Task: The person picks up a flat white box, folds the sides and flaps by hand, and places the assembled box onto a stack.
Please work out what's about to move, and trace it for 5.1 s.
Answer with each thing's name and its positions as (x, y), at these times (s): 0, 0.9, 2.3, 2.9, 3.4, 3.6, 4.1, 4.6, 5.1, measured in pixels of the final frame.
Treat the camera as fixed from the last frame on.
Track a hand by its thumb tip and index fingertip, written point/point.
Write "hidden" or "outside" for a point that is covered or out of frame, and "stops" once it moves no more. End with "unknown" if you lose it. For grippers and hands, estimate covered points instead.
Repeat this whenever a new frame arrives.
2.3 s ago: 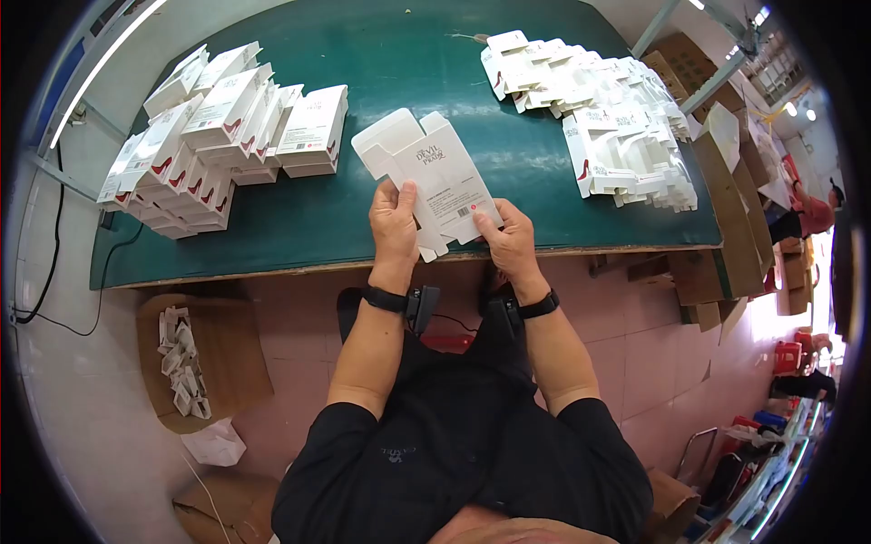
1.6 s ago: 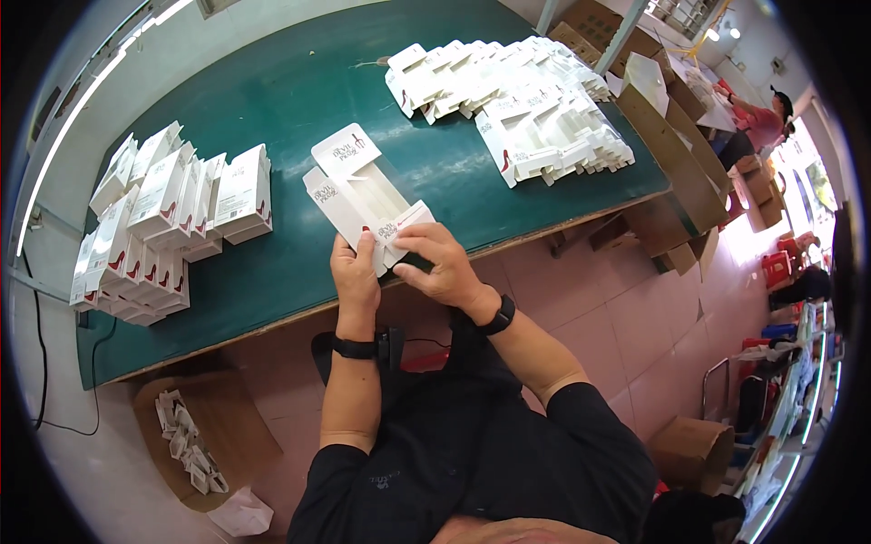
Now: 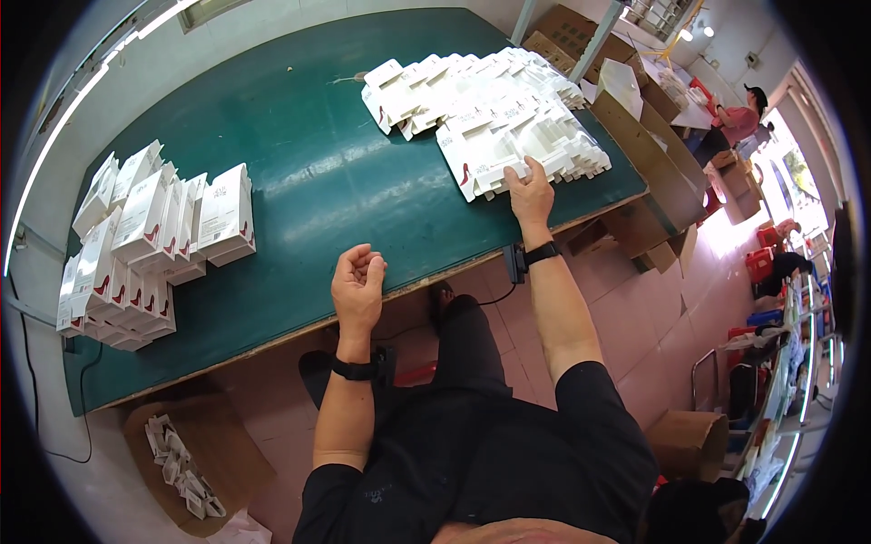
white printed carton: (223, 209) (223, 209) (374, 214) (335, 231) (338, 227) (330, 230) stops
left hand: (377, 258)/(370, 247) (290, 236)/(262, 220) (384, 263)/(338, 235) (314, 239)/(327, 230) (319, 241)/(327, 228) (308, 243)/(320, 229) (301, 245)/(317, 227) (311, 242)/(317, 229) (310, 243)/(316, 231)
right hand: (507, 170)/(523, 161) (427, 226)/(428, 216) (390, 233)/(390, 210) (358, 257)/(356, 227) (363, 258)/(359, 244) (360, 266)/(355, 248) (359, 270)/(363, 235) (368, 240)/(375, 213) (352, 257)/(358, 224)

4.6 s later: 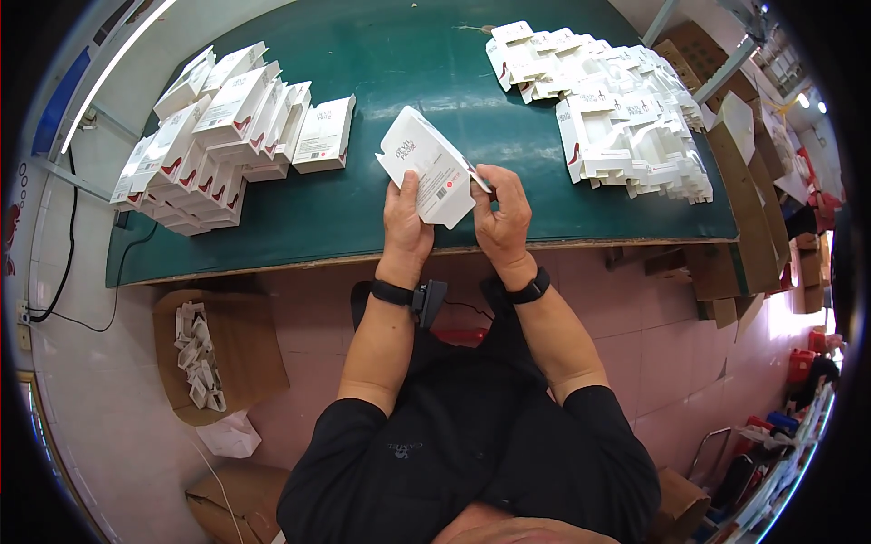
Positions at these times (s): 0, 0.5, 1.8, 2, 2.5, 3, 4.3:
white printed carton: (429, 167) (428, 166) (437, 174) (441, 171) (445, 160) (498, 155) (583, 140)
left hand: (408, 172)/(416, 161) (407, 172)/(415, 163) (410, 179)/(412, 177) (406, 180)/(409, 172) (435, 187)/(431, 168) (460, 187)/(449, 165) (565, 197)/(561, 155)
right hand: (468, 187)/(483, 162) (446, 198)/(461, 168) (473, 207)/(465, 201) (475, 205)/(469, 198) (478, 226)/(474, 197) (532, 197)/(545, 171) (578, 184)/(584, 177)

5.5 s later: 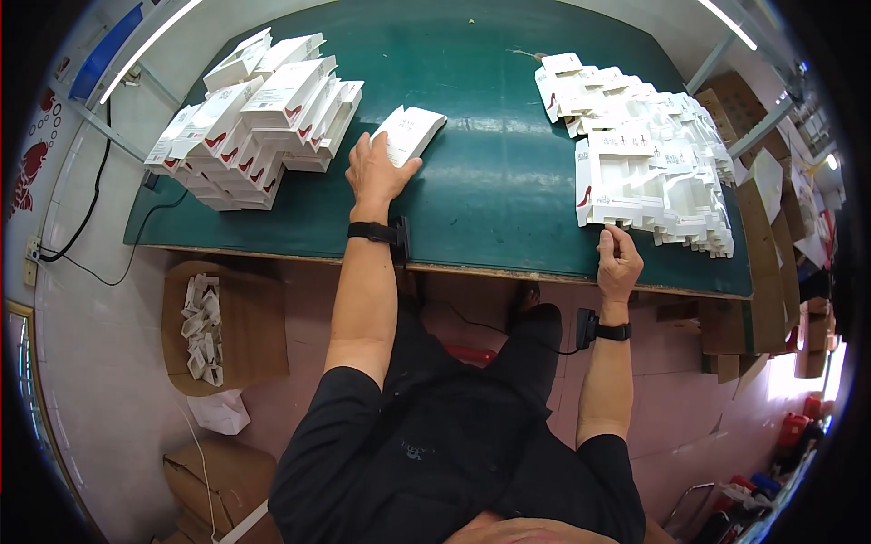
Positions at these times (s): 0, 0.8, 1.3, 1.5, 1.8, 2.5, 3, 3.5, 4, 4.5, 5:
white printed carton: (406, 137) (505, 199) (468, 186) (466, 187) (466, 186) (463, 186) (461, 186) (460, 189) (470, 193) (501, 178) (490, 178)
left hand: (413, 160)/(379, 134) (483, 215)/(453, 181) (441, 183)/(461, 182) (438, 184)/(460, 183) (440, 186)/(459, 181) (441, 186)/(449, 178) (437, 186)/(448, 178) (436, 186)/(445, 181) (444, 187)/(440, 190) (443, 192)/(446, 186) (482, 208)/(484, 192)
right hand: (606, 232)/(607, 226) (519, 208)/(524, 183) (483, 220)/(495, 183) (471, 227)/(495, 181) (479, 220)/(501, 177) (500, 211)/(514, 187) (468, 222)/(484, 190) (477, 220)/(487, 198) (490, 242)/(481, 232) (516, 224)/(511, 216) (532, 242)/(519, 214)

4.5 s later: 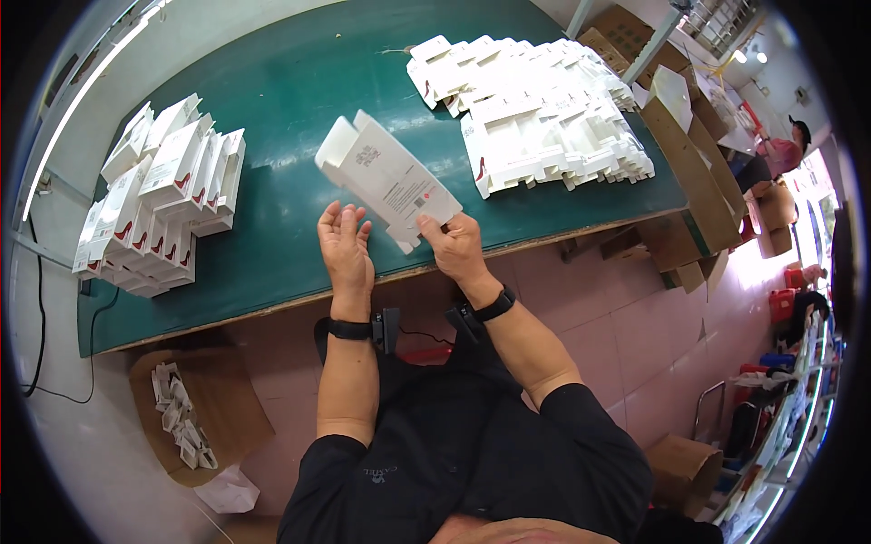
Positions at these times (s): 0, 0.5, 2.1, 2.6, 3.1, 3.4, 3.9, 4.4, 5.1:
white printed carton: (388, 180) (375, 184) (500, 142) (501, 142) (495, 141) (484, 143) stops
white printed carton: (169, 165) (169, 165) (169, 165) (169, 165) (169, 165) (169, 165) (178, 158) (179, 157) (210, 156)
left hand: (341, 211)/(343, 204) (382, 214)/(381, 198) (493, 193)/(474, 155) (489, 193)/(473, 155) (489, 198)/(466, 161) (406, 189)/(375, 154) (196, 176)/(154, 171) (196, 171)/(153, 175) (229, 195)/(181, 194)
right hand: (419, 218)/(412, 212) (440, 231)/(418, 209) (521, 190)/(528, 182) (504, 198)/(506, 204) stops

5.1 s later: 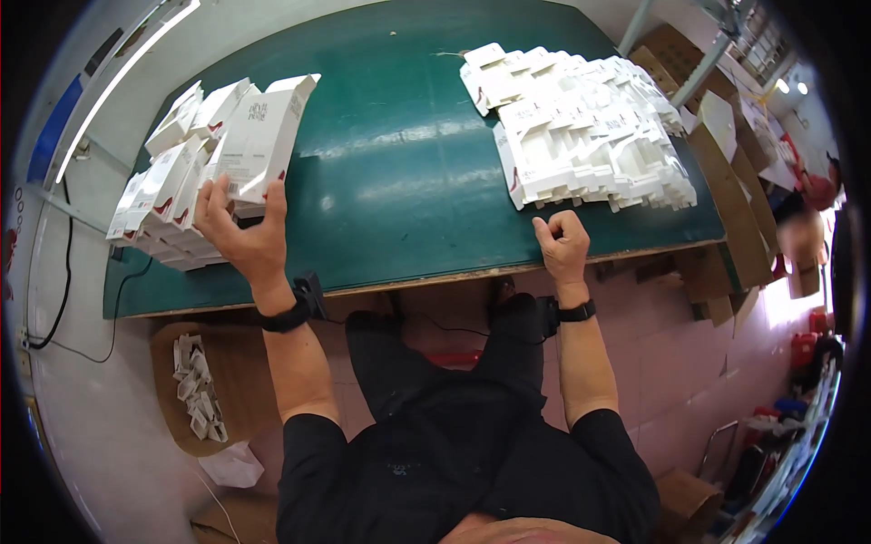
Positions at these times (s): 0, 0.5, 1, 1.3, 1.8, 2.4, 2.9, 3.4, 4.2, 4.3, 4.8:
white printed carton: (260, 143) (403, 198) (454, 207) (441, 210) (403, 199) (394, 199) (410, 202) (417, 203) (409, 206) stops
left hand: (277, 184)/(229, 177) (406, 244)/(362, 221) (458, 263)/(414, 230) (415, 247)/(400, 217) (386, 231)/(394, 214) (376, 234)/(389, 216) (397, 231)/(407, 215) (405, 229)/(417, 215) stops
right hand: (536, 218)/(553, 232) (521, 225)/(537, 238) (453, 244)/(455, 221) (450, 254)/(453, 229) (471, 234)/(492, 246) (462, 244)/(479, 248) (436, 252)/(447, 210) (438, 239)/(444, 207) (447, 233)/(456, 198) (452, 231)/(458, 199) (457, 230)/(463, 195)

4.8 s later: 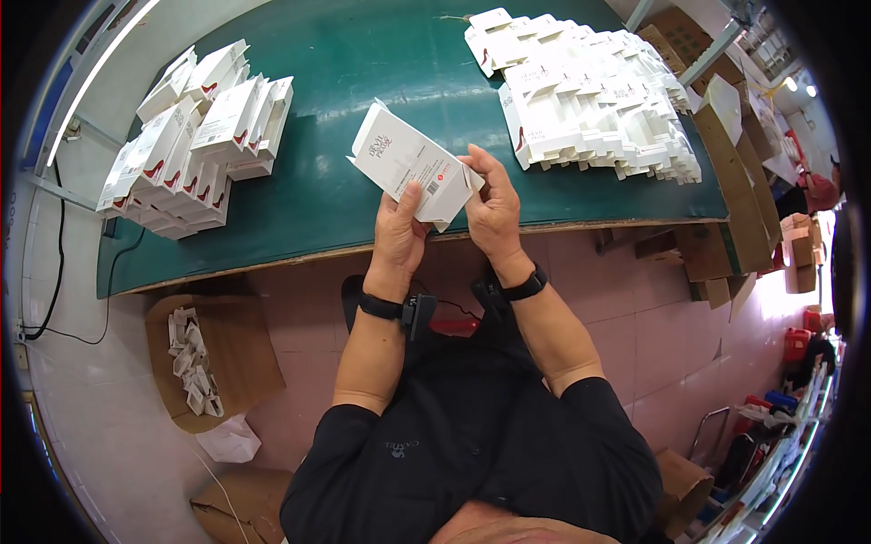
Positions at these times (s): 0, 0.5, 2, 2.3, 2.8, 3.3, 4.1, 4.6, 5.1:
white printed carton: (412, 166) (407, 162) (461, 146) (494, 132) (521, 133) (543, 128) (554, 131) (548, 130) (537, 134)
left hand: (412, 183)/(420, 167) (405, 180)/(411, 170) (417, 179)/(401, 159) (487, 193)/(474, 148) (507, 183)/(502, 138) (524, 180)/(520, 138) (538, 182)/(542, 141) (532, 183)/(533, 141) (518, 193)/(513, 149)
right hand: (461, 187)/(469, 151) (428, 211)/(460, 156) (488, 182)/(482, 179) (512, 169)/(511, 163) (529, 176)/(541, 162) (550, 185)/(565, 178) (550, 186)/(551, 185) stops

